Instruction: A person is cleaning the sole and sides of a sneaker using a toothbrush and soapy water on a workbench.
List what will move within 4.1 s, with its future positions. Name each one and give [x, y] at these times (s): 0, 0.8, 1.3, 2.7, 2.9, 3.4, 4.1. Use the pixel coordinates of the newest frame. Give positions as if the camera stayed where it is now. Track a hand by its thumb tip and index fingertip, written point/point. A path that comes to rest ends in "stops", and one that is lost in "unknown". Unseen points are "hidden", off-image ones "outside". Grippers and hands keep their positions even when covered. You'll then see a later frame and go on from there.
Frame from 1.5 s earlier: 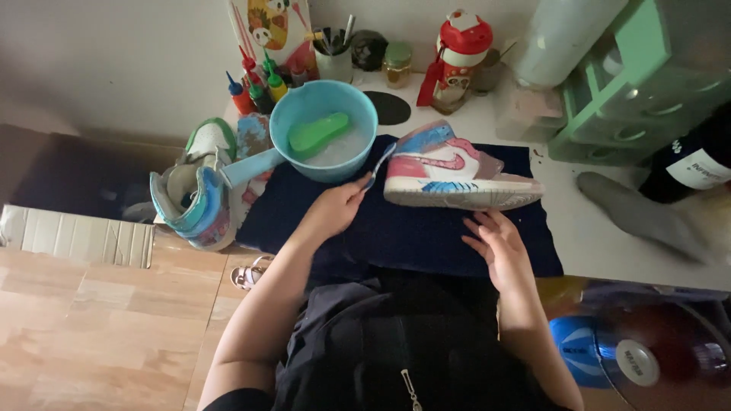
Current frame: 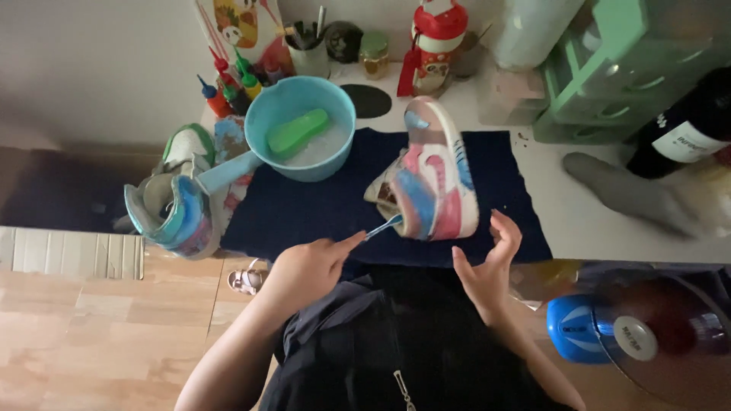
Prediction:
pink, blue and white sneaker: [432, 178] [428, 180] [426, 180] [427, 180] [427, 180] [427, 180] [422, 166]
blue and white toothbrush: [377, 231] [386, 214] [385, 223] [373, 232] [373, 234] [383, 212] [384, 180]
left hand: [341, 252]/[361, 230] [341, 237]/[367, 215] [343, 249]/[365, 225] [337, 253]/[361, 238] [335, 251]/[359, 235] [348, 239]/[358, 231] [350, 214]/[372, 190]
right hand: [457, 247]/[496, 220] [425, 243]/[468, 227] [421, 245]/[460, 228] [421, 248]/[455, 231] [422, 248]/[455, 231] [422, 247]/[454, 233] [422, 229]/[455, 206]

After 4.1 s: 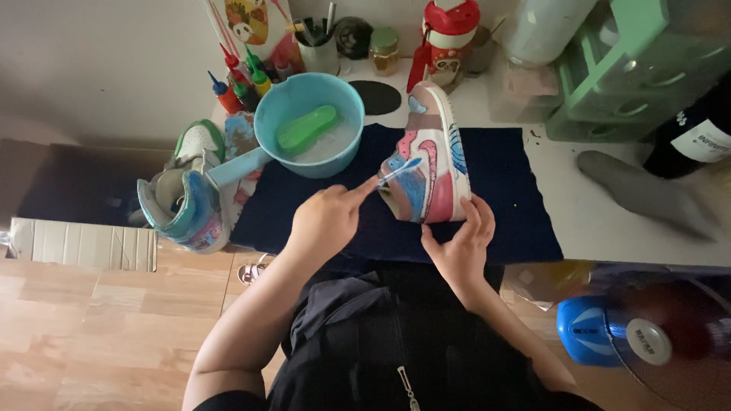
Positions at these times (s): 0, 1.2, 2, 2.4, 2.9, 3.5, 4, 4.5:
pink, blue and white sneaker: [429, 162] [419, 162] [412, 162] stops
blue and white toothbrush: [391, 176] [387, 207] [390, 192] [402, 210] [397, 214] [394, 218] [383, 225] [375, 214]
left hand: [357, 209]/[379, 185] [352, 243]/[372, 217] [368, 240]/[381, 208] [373, 241]/[385, 217] [367, 245]/[382, 220] [360, 246]/[375, 222] [350, 253]/[368, 230] [345, 246]/[361, 224]
right hand: [429, 225]/[462, 202] [427, 235]/[447, 218] [427, 246]/[433, 224] [423, 236]/[436, 208] [424, 238]/[438, 205] [424, 223]/[448, 188] [426, 222]/[447, 192] [426, 221]/[446, 195]

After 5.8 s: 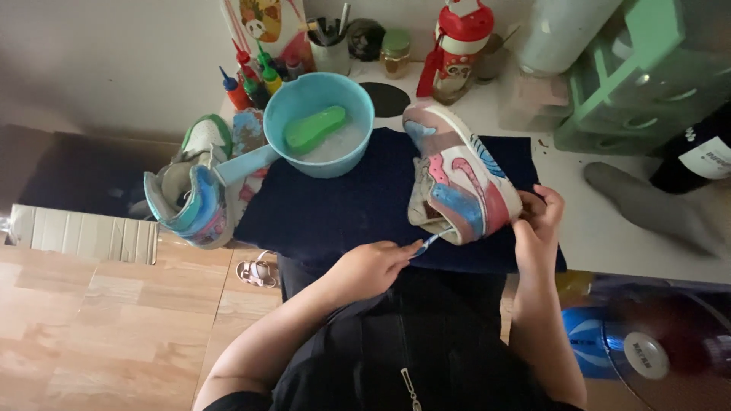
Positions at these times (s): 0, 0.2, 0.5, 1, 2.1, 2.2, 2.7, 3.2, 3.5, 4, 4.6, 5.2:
pink, blue and white sneaker: [461, 178] [463, 178] [463, 177] [439, 181] stops
blue and white toothbrush: [428, 242] [411, 233] [368, 226] [389, 198] [389, 201] [408, 224] [385, 214] [329, 134] [333, 125] [297, 129] [408, 228] [415, 216]
left hand: [404, 261]/[420, 244] [385, 255]/[397, 244] [342, 253]/[358, 231] [361, 230]/[374, 215] [365, 245]/[375, 231] [373, 258]/[390, 235] [362, 258]/[374, 234] [309, 174]/[311, 158] [303, 145]/[305, 152] [277, 155]/[288, 135] [371, 255]/[383, 246] [375, 249]/[392, 230]
right hand: [508, 222]/[533, 189] [465, 240]/[538, 206] [453, 237]/[532, 205] [438, 226]/[503, 203] [430, 234]/[495, 214] [428, 234]/[493, 214] [430, 231]/[494, 212] stops

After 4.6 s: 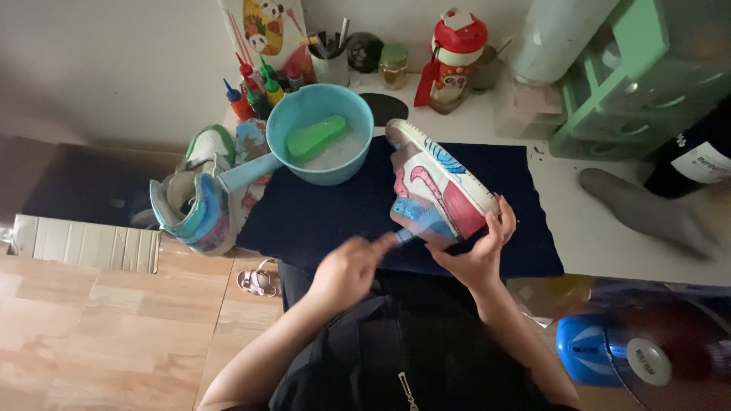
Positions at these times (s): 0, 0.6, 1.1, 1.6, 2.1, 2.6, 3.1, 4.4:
blue and white toothbrush: [408, 233] [415, 220] [392, 219] [389, 220] [389, 231] [392, 233] [409, 242] [401, 202]
left hand: [372, 259]/[384, 250] [376, 254]/[392, 235] [368, 257]/[383, 234] [368, 259]/[379, 235] [370, 264]/[378, 242] [368, 267]/[376, 243] [373, 272]/[388, 249] [365, 237]/[383, 207]

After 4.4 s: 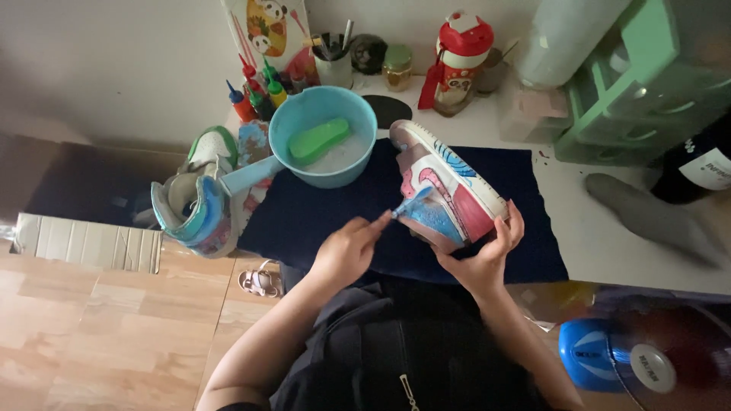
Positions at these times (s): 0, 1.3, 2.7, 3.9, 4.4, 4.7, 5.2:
blue and white toothbrush: [404, 207] [424, 190] [403, 205] [404, 167] [403, 171] [395, 174] [402, 197]
left hand: [368, 242]/[385, 211] [383, 217]/[401, 199] [374, 246]/[382, 240] [378, 203]/[389, 179] [375, 209]/[385, 183] [370, 215]/[381, 188] [373, 231]/[380, 222]

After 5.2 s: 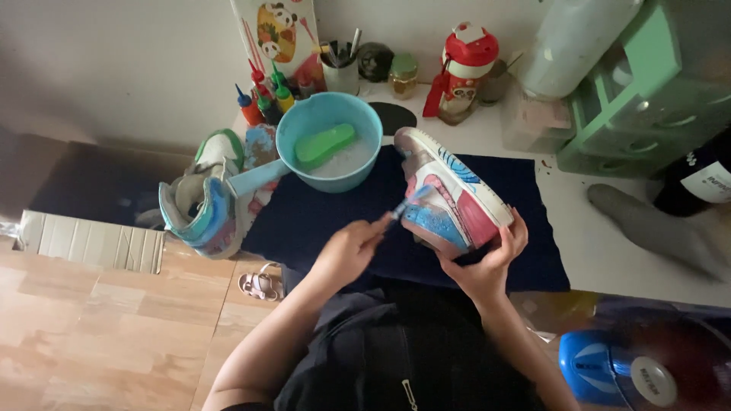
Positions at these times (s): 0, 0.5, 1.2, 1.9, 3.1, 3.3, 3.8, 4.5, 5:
blue and white toothbrush: [405, 204] [405, 229] [437, 226] [437, 221] [411, 221] [432, 246] [403, 224] [413, 245] [395, 227]
left hand: [377, 238]/[383, 229] [381, 257]/[381, 258] [398, 256]/[416, 233] [393, 260]/[411, 237] [379, 259]/[398, 232] [387, 269]/[406, 242] [373, 265]/[391, 236] [374, 274]/[394, 246] [373, 270]/[384, 242]

